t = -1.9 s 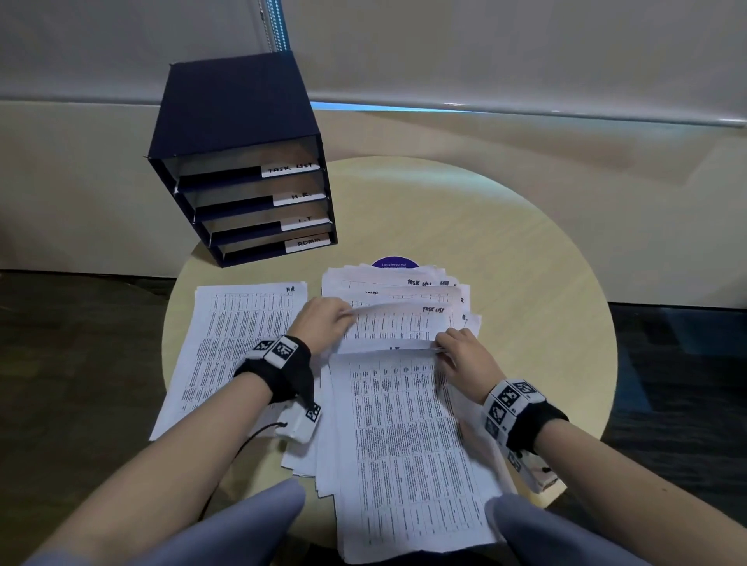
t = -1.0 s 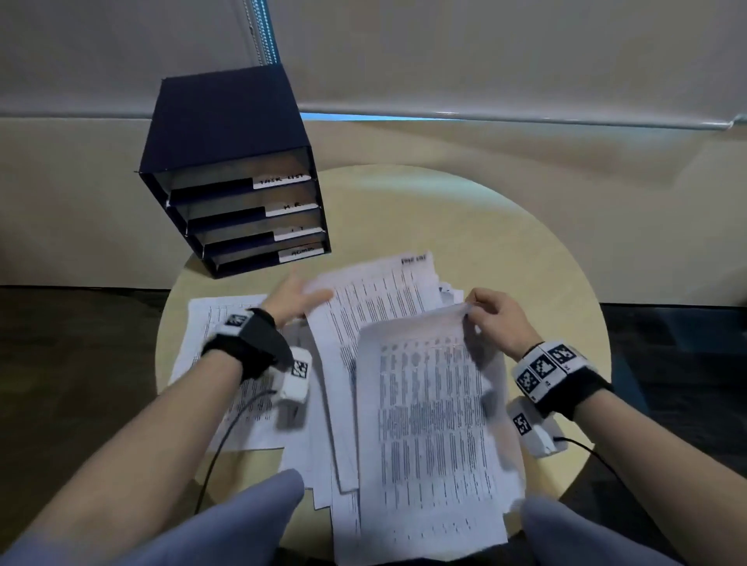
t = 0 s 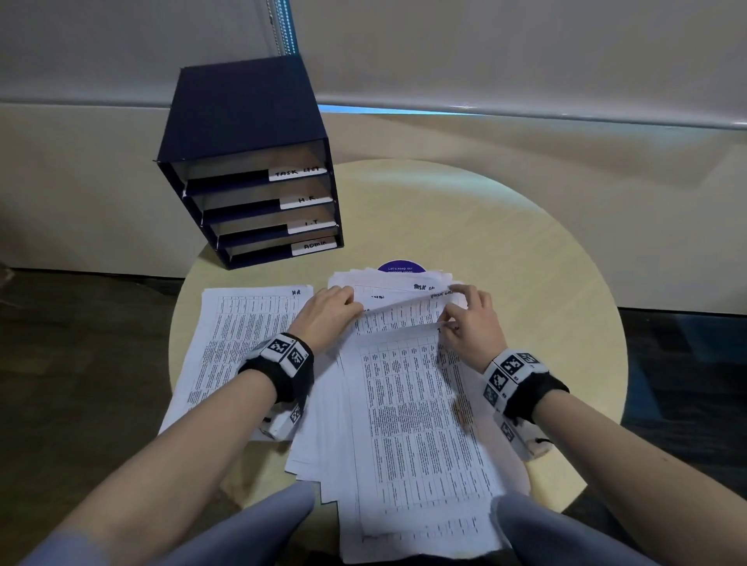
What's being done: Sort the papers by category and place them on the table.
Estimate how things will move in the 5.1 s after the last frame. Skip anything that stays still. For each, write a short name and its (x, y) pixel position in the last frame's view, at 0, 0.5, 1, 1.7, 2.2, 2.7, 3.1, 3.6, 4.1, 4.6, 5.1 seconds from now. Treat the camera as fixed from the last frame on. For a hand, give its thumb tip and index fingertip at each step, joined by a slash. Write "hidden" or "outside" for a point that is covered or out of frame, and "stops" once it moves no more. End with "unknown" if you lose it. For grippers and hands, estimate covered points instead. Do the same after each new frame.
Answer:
stack of Task List papers: (418, 426) (427, 428) (427, 433) (429, 437) (428, 438) (431, 439) (428, 441) (431, 439) (439, 440) (432, 427) (430, 430)
left hand: (355, 317)/(358, 311) (351, 319)/(354, 314) (352, 319)/(354, 318) (344, 331)/(345, 322) (357, 336)/(356, 337) (352, 324)/(347, 326) (364, 347)/(367, 345) (386, 345)/(388, 324) (388, 310)/(395, 296) (367, 287)/(358, 271) (357, 307)/(369, 303)
right hand: (446, 330)/(446, 328) (445, 330)/(438, 332) (452, 334)/(441, 330) (451, 340)/(436, 326) (445, 338)/(441, 344) (451, 341)/(440, 339) (450, 341)/(445, 347) (461, 344)/(443, 325) (460, 344)/(454, 338) (438, 332)/(428, 330) (442, 339)/(429, 331)

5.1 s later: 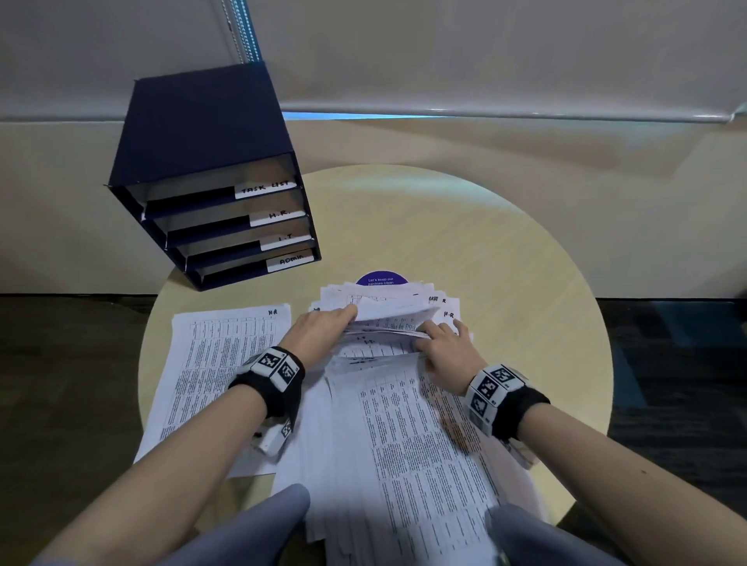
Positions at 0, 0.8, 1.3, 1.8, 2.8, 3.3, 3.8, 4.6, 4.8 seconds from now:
stack of Task List papers: (418, 453) (431, 455) (413, 450) (416, 451) (393, 389) (368, 273) (347, 254) (340, 301) (342, 309)
left hand: (335, 327)/(348, 321) (308, 300)/(316, 285) (324, 328)/(325, 327) (347, 339)/(331, 348) (341, 334)/(345, 313) (304, 238)/(301, 260) (267, 214)/(267, 221) (290, 265)/(274, 261) (282, 275)/(269, 268)
right hand: (426, 355)/(413, 347) (460, 337)/(465, 348) (413, 354)/(418, 349) (409, 345)/(405, 347) (440, 300)/(440, 291) (438, 246)/(437, 234) (413, 296)/(421, 254) (377, 286)/(372, 261) (384, 282)/(380, 264)

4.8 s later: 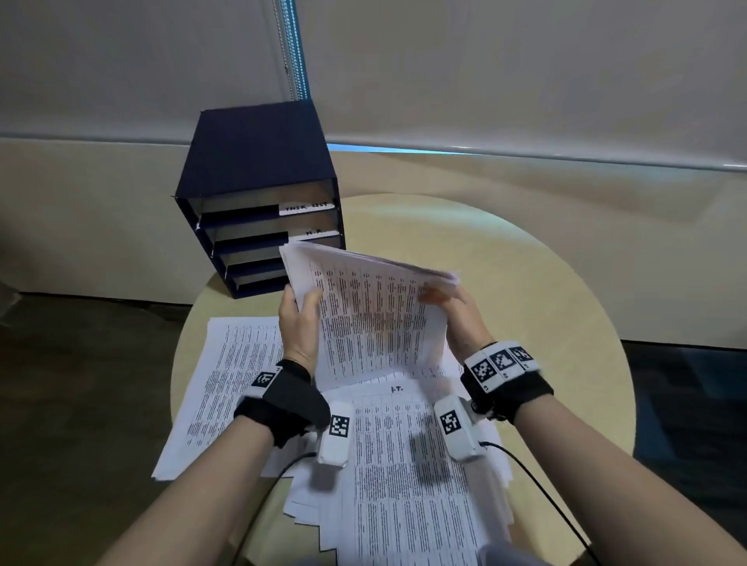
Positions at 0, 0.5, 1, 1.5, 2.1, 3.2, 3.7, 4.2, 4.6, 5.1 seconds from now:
stack of Task List papers: (373, 317) (375, 286) (423, 259) (393, 268) stops
stack of I.T. papers: (409, 478) (409, 478) (409, 478) (409, 478) (409, 478) (411, 494) (409, 483) (412, 497) stops
left hand: (321, 283)/(307, 278) (346, 312)/(318, 304) (346, 325)/(346, 307) (368, 381)/(373, 353) (359, 370)/(358, 373) (370, 391)/(364, 383) (376, 387)/(381, 384) (366, 392)/(366, 379) (373, 371)/(363, 375) (369, 379)/(362, 377)
right hand: (414, 295)/(410, 279) (417, 315)/(422, 299) (451, 312)/(451, 305) (431, 295)/(433, 293) (451, 399)/(454, 374) (460, 414)/(446, 405) (446, 400)/(449, 400) (444, 408)/(433, 399) (437, 396)/(434, 394) (441, 398)/(433, 393)

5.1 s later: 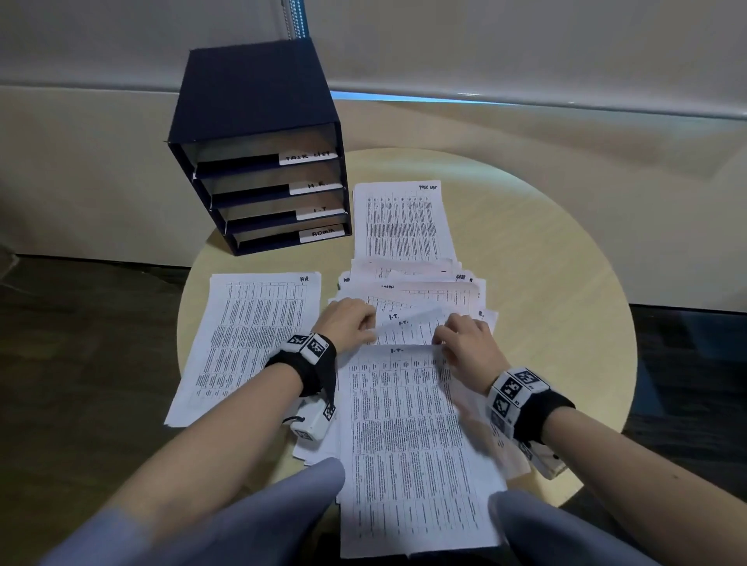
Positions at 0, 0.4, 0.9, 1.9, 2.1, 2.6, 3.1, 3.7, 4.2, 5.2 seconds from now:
stack of I.T. papers: (413, 441) (412, 442) (413, 440) (412, 437) (412, 436) (413, 443) (408, 414) (421, 239) (398, 260) (514, 226)
left hand: (375, 333)/(367, 331) (386, 332)/(373, 338) (359, 322)/(361, 314) (356, 323)/(355, 320) (363, 320)/(355, 323) (378, 308)/(371, 337) (387, 349)/(388, 334) (373, 219)/(355, 202) (366, 286)/(332, 277) (387, 334)/(381, 277)
right hand: (446, 351)/(438, 347) (437, 352)/(436, 347) (444, 346)/(435, 345) (447, 347)/(432, 337) (445, 346)/(434, 340) (442, 353)/(441, 359) (473, 339)/(477, 318) (462, 261)/(469, 247) (436, 298)/(444, 288) (558, 271)/(557, 263)

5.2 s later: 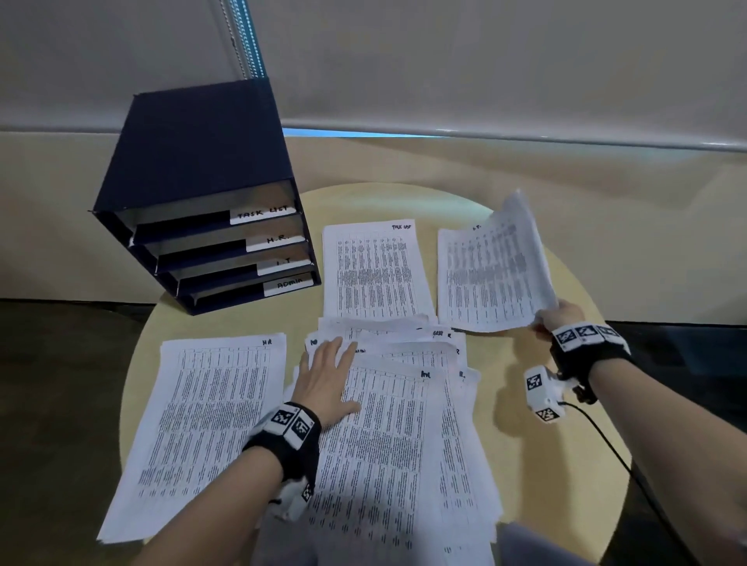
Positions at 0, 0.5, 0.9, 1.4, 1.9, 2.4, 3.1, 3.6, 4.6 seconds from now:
bunch of H.R. papers: (379, 453) (379, 453) (373, 459) (385, 451) (388, 496) (383, 502) (399, 507) (394, 512) (430, 511)
left hand: (359, 403)/(351, 338) (359, 401)/(368, 349) (356, 390)/(356, 372) (323, 389)/(331, 386) (316, 380)/(317, 368) (320, 398)/(317, 399) (316, 378)/(324, 373) (330, 403)/(329, 403) (362, 403)/(370, 407)
right hand: (542, 322)/(540, 311) (439, 382)/(437, 369) (432, 389)/(436, 390) (439, 381)/(438, 381) (439, 415)/(434, 415) (439, 416)/(438, 415) (436, 420)/(431, 400) (431, 421)/(430, 420) (475, 420)/(473, 414)

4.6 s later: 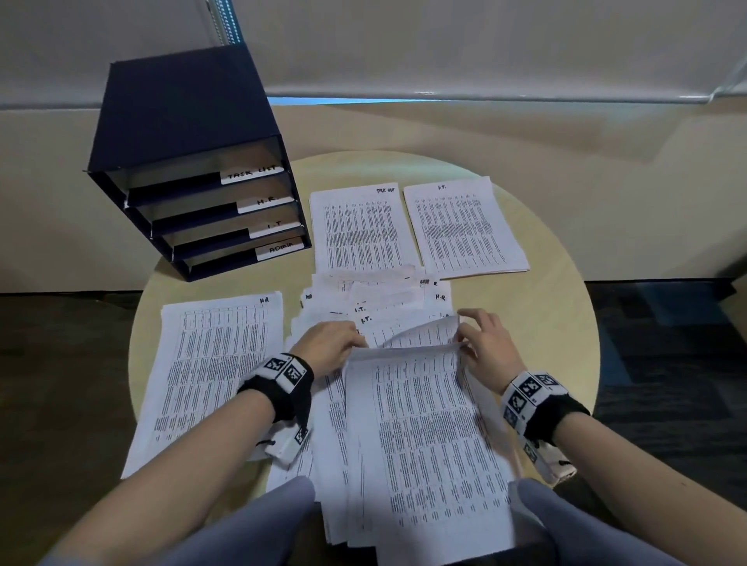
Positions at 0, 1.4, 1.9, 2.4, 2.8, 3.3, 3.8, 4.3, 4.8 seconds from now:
bunch of H.R. papers: (425, 441) (422, 463) (421, 458) (420, 462) (416, 460) (414, 463) (412, 454) stops
left hand: (358, 343)/(366, 348) (374, 365)/(397, 340) (372, 367)/(365, 316) (364, 353)/(373, 347) (357, 357)/(360, 355) (389, 318)/(381, 313) (387, 347)/(379, 339) (371, 315)/(368, 296) (369, 317)/(385, 306)
right hand: (461, 351)/(459, 347) (438, 376)/(431, 371) (436, 371)/(431, 367) (441, 370)/(430, 361) (434, 371)/(428, 367) (429, 372)/(425, 372) (425, 377)/(432, 373) (430, 372)/(426, 373) (429, 371)/(430, 371)

